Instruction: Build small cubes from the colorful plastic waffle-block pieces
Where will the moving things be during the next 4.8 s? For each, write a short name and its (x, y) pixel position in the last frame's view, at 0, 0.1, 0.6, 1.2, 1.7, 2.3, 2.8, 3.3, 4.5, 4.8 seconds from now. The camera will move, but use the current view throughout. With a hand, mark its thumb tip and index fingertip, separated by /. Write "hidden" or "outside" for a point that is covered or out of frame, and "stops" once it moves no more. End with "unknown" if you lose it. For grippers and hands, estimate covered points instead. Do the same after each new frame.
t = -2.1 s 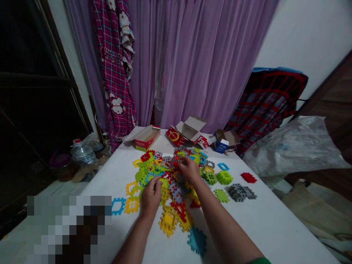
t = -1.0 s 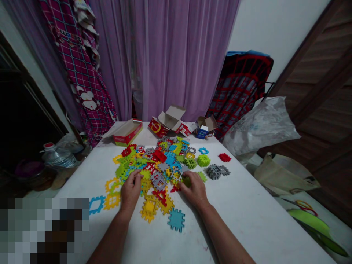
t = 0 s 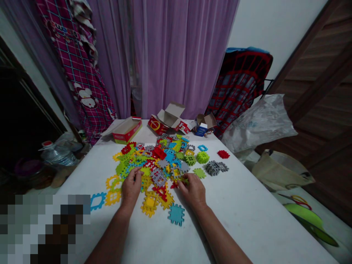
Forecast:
gray square frame piece: hidden hidden hidden (178, 171) (178, 171) (207, 185) (208, 185) (209, 183) (215, 165) (214, 164)
right hand: (180, 180)/(183, 179) (179, 180)/(181, 179) (178, 178)/(179, 178) (174, 176)/(178, 172) (176, 176)/(175, 173) (211, 194)/(213, 187) (211, 192)/(214, 186) (213, 187)/(215, 186) (217, 169)/(220, 168) (217, 169)/(220, 168)

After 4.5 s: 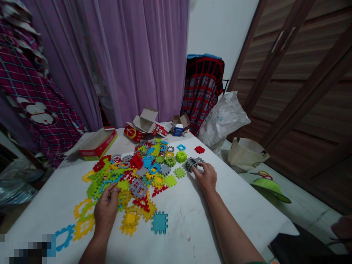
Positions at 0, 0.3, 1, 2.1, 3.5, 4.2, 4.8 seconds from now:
gray waffle tile: (138, 188) (138, 188) (138, 188) (138, 190) (161, 168) (159, 172) (159, 177)
right hand: (194, 166)/(197, 165) (194, 166)/(197, 165) (185, 180)/(185, 183) (143, 187)/(142, 181) (163, 173)/(158, 168) (160, 176)/(157, 171) (164, 184)/(164, 181)

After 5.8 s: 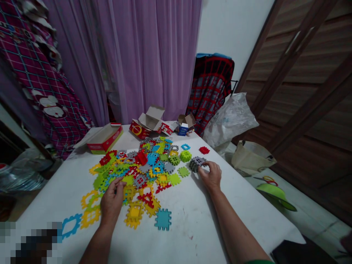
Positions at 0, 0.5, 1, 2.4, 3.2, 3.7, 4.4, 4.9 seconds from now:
gray waffle tile: hidden (140, 181) (140, 181) (142, 182) (150, 172) (161, 169) (158, 171) (166, 169)
right hand: (201, 166)/(202, 165) (199, 167)/(201, 165) (199, 166)/(201, 165) (147, 181)/(147, 180) (156, 166)/(154, 168) (167, 172)/(167, 171) (162, 175)/(162, 171) (171, 171)/(169, 171)

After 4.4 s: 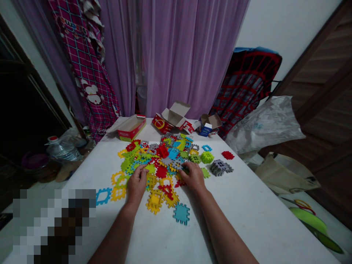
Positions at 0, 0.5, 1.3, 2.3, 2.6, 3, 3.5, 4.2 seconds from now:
gray waffle tile: (178, 166) (186, 165) (182, 166) (222, 164) stops
right hand: (181, 170)/(181, 167) (191, 169)/(189, 168) (180, 171)/(184, 173) (225, 169)/(227, 169) (225, 167)/(226, 167) stops

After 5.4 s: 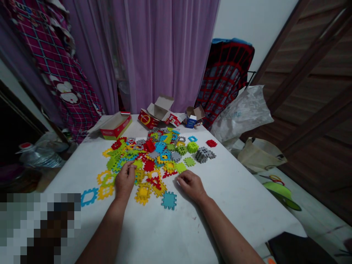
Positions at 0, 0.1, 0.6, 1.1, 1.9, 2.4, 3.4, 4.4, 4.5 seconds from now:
teal solid square tile: (169, 200) (169, 200) (169, 200) (157, 179) (151, 169) stops
yellow raised square piece: (144, 193) (144, 193) (144, 192) (134, 170) (130, 163) stops
red triangular frame piece: (155, 182) (155, 182) (155, 182) (147, 165) hidden hidden hidden hidden hidden
lime green square frame piece: hidden hidden hidden hidden hidden hidden (166, 172) (165, 177) (166, 179)
left hand: (132, 166)/(133, 162) (132, 166)/(134, 163) (149, 193)/(145, 177) (152, 182)/(148, 169) (151, 176)/(154, 168) (148, 177)/(150, 169) (146, 176)/(150, 169) (149, 177)/(153, 169) (150, 177)/(153, 170)
right hand: (179, 178)/(179, 181) (176, 181)/(176, 185) (175, 209)/(174, 192) (157, 184)/(157, 177) (171, 173)/(167, 170) (167, 169)/(164, 167) (176, 171)/(174, 170) (167, 183)/(166, 170) (170, 184)/(166, 172)

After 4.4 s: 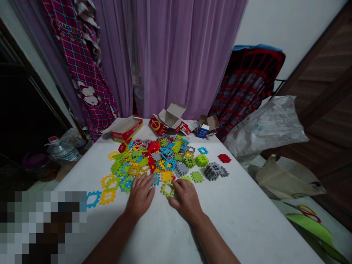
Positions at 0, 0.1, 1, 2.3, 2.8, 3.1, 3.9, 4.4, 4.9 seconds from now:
stack of gray waffle pieces: (212, 172) (212, 172) (214, 172) (215, 171) (238, 172) (242, 170) (238, 165) stops
right hand: (170, 197)/(170, 182) (173, 199)/(170, 184) (208, 177)/(221, 171) (209, 177)/(222, 171) (230, 177)/(244, 173) (236, 174)/(249, 170) (232, 170)/(244, 166) (222, 177)/(220, 174) (172, 198)/(171, 186)

